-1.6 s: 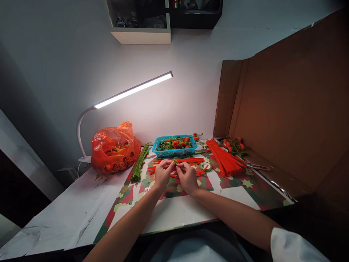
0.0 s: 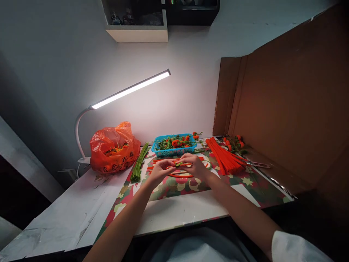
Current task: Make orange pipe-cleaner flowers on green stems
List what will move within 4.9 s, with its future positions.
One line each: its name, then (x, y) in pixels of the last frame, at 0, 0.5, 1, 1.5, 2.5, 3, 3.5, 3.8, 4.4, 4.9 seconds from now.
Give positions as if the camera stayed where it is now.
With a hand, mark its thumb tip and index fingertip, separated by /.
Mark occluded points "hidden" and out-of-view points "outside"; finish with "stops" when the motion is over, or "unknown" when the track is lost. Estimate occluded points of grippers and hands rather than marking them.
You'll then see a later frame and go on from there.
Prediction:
left hand: (176, 168)/(175, 167) (177, 167)/(175, 168) (177, 167)/(174, 169) (175, 166)/(173, 170) (175, 165)/(175, 168) (177, 162)/(175, 167) (178, 166)/(176, 170) (175, 161)/(174, 165) (175, 162)/(171, 154) (176, 162)/(175, 159)
right hand: (178, 168)/(176, 165) (181, 167)/(179, 169) (181, 167)/(177, 170) (179, 169)/(177, 169) (176, 161)/(178, 165) (178, 160)/(178, 162) (177, 161)/(180, 165) (181, 156)/(181, 157) (178, 168)/(176, 165) (179, 166)/(175, 165)

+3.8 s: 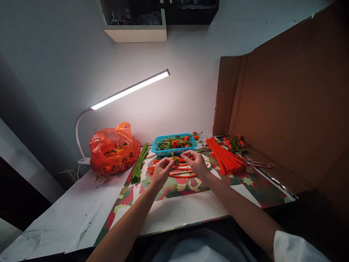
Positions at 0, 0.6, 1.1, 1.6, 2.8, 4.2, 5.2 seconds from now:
left hand: (175, 161)/(174, 165) (175, 162)/(171, 154) (176, 162)/(175, 159) (175, 162)/(174, 163) (176, 161)/(174, 163) (174, 164)/(172, 167) (176, 164)/(176, 160)
right hand: (181, 156)/(181, 157) (178, 168)/(176, 165) (179, 166)/(175, 165) (174, 169)/(173, 169) (180, 162)/(179, 162) (179, 165)/(176, 168) (177, 163)/(177, 162)

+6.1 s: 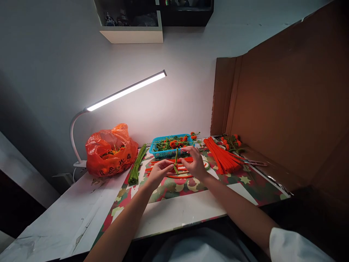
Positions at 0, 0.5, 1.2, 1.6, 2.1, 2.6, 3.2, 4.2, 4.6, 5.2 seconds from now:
right hand: (180, 158)/(179, 151) (177, 163)/(177, 165) (178, 162)/(181, 166) (178, 162)/(177, 161) (175, 166)/(174, 167) (175, 166)/(176, 164) (175, 165)/(176, 166) (173, 163)/(177, 169) (178, 159)/(177, 160) (175, 169)/(174, 171)

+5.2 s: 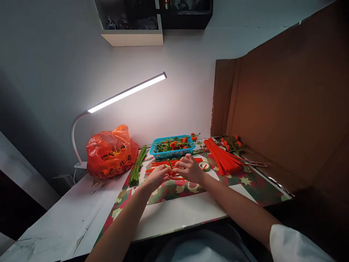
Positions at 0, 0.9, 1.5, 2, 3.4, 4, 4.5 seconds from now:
orange pipe-cleaner flower with green stem: (171, 169) (175, 164) (174, 162) (173, 168) (174, 163) (175, 165) (177, 166)
left hand: (173, 169)/(170, 170) (175, 166)/(174, 166) (164, 160)/(168, 163) (175, 165)/(175, 170) (174, 163)/(173, 166) stops
right hand: (176, 170)/(174, 172) (176, 165)/(180, 169) (179, 162)/(178, 165) (176, 166)/(177, 169) (176, 163)/(178, 165) (178, 163)/(179, 164) (177, 167)/(178, 170)

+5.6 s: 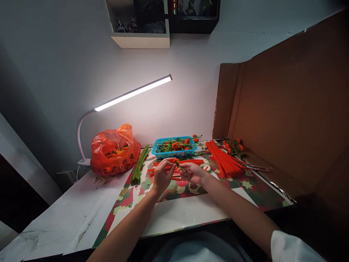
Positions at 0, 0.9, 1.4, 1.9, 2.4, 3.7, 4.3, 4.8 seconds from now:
orange pipe-cleaner flower with green stem: (177, 164) (177, 170) (177, 171) (178, 172) (177, 177) (178, 170) stops
left hand: (175, 166)/(175, 168) (176, 169)/(177, 172) (177, 169)/(177, 172) (179, 176)/(178, 172) (177, 173)/(179, 181) (175, 170)/(178, 173) (178, 174)/(177, 178) (178, 172)/(179, 177)
right hand: (178, 164)/(180, 168) (180, 171)/(178, 173) (180, 172)/(179, 176) (179, 173)/(183, 175) (179, 175)/(177, 178) (175, 166)/(178, 172) (178, 173)/(177, 175) (179, 171)/(186, 173)

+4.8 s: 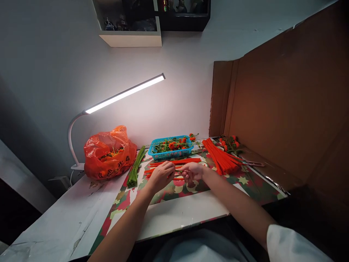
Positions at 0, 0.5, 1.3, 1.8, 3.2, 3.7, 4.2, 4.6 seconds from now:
orange pipe-cleaner flower with green stem: (177, 171) (176, 171) (175, 168) (175, 171) (173, 168) (168, 176) (169, 176) (174, 172)
right hand: (176, 171)/(184, 173) (179, 173)/(180, 177) (179, 168)/(176, 166) (176, 170)/(182, 175) (180, 163)/(178, 164) (176, 170)/(173, 172) (175, 170)/(173, 172) (175, 170)/(181, 172)

